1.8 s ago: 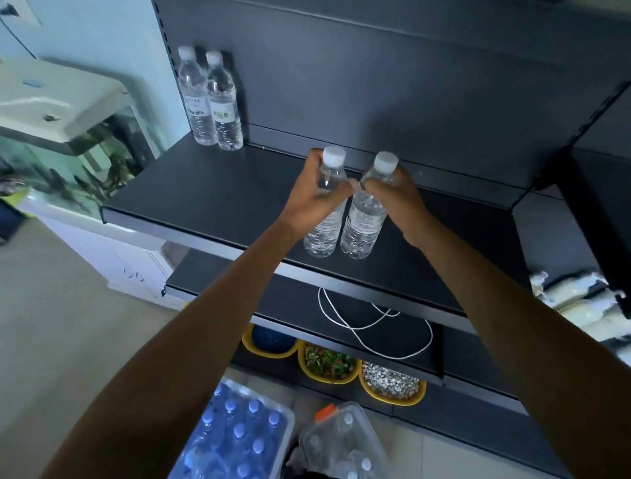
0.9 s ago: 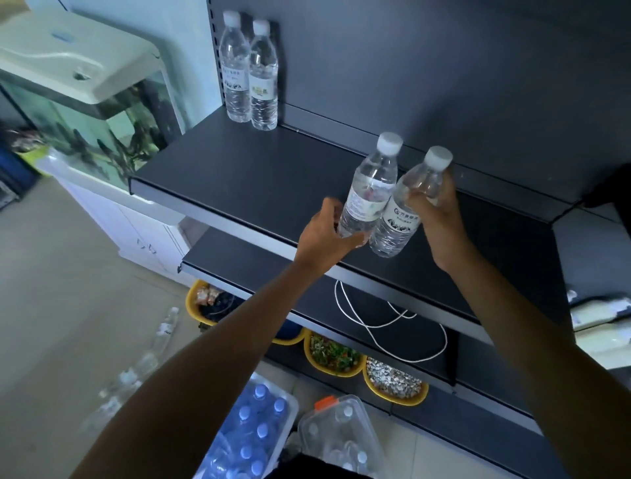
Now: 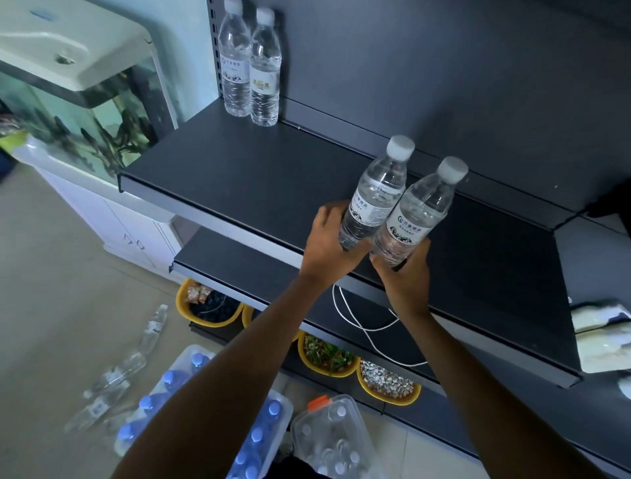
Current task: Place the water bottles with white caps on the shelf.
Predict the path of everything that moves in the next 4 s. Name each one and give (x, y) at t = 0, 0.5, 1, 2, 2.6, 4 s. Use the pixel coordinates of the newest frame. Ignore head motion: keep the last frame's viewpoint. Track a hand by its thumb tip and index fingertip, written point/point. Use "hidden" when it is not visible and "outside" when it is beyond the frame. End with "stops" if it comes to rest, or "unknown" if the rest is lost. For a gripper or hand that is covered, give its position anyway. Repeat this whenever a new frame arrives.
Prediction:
white-capped water bottle: (374, 196) (364, 176) (310, 120) (282, 71) (283, 70) hidden
white-capped water bottle: (418, 214) (407, 201) (350, 149) (328, 96) (324, 93) hidden
left hand: (369, 239)/(351, 205) (361, 223)/(342, 204) (319, 166)/(299, 161) (284, 128)/(278, 120) (286, 129)/(279, 123) (348, 471)/(335, 457)
right hand: (373, 256)/(405, 233) (366, 245)/(394, 222) (320, 195)/(348, 176) (303, 140)/(331, 131) (308, 144)/(323, 139) outside

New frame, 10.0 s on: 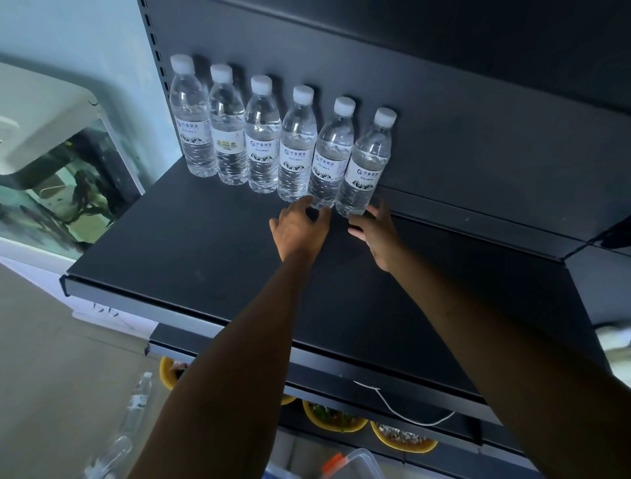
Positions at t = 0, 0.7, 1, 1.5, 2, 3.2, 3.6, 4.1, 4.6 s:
white-capped water bottle: hidden hidden hidden hidden hidden outside outside (501, 303) (445, 287)
white-capped water bottle: hidden hidden hidden hidden hidden outside outside (625, 357) (539, 308)
left hand: (324, 204)/(314, 199) (359, 296)/(357, 288) (417, 451)/(417, 442) outside outside outside outside (609, 302)/(587, 281) (524, 244)/(483, 238)
right hand: (347, 216)/(366, 199) (417, 339)/(415, 315) outside/(456, 460) outside outside outside outside outside (587, 248)/(630, 258)

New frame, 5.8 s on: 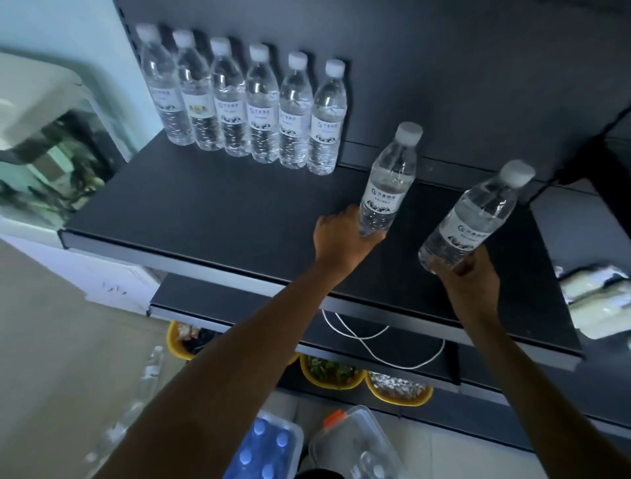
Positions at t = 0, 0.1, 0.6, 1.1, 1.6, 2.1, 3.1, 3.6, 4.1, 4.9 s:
white-capped water bottle: (388, 182) (375, 164) (351, 139) (359, 131) (353, 138) stops
white-capped water bottle: (473, 218) (467, 212) (417, 178) (393, 139) (386, 144) stops
white-capped water bottle: hidden hidden hidden hidden hidden hidden hidden hidden (356, 469) outside
left hand: (383, 228)/(361, 216) (373, 208)/(349, 200) (354, 180)/(329, 179) (356, 182)/(352, 177) (363, 182)/(356, 176) (396, 247)/(391, 239) outside outside (360, 466)/(349, 448) outside
right hand: (428, 258)/(452, 246) (423, 252)/(444, 242) (393, 214)/(407, 200) (368, 194)/(390, 171) (373, 201)/(400, 177) (402, 272)/(407, 247) outside outside outside/(376, 477) outside

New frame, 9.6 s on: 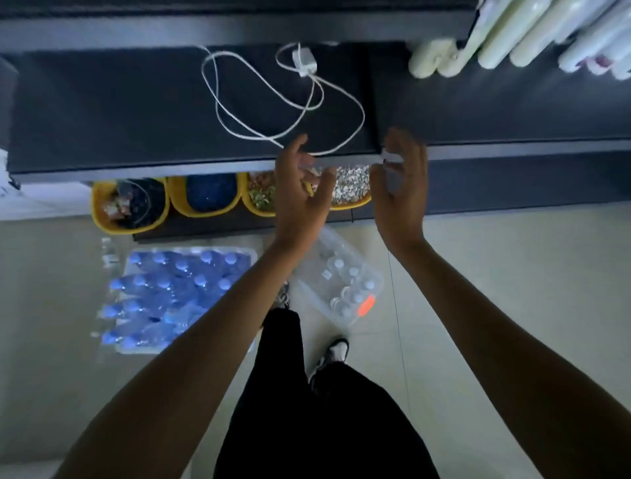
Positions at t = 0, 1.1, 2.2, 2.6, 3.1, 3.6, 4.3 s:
white-capped water bottle: hidden (338, 256) (370, 73) outside outside outside outside
white-capped water bottle: hidden (348, 266) (449, 130) outside outside outside outside
left hand: (328, 168)/(304, 143) (342, 257)/(336, 249) outside outside outside outside outside
right hand: (379, 169)/(390, 134) (347, 265)/(351, 257) (463, 75)/outside unknown

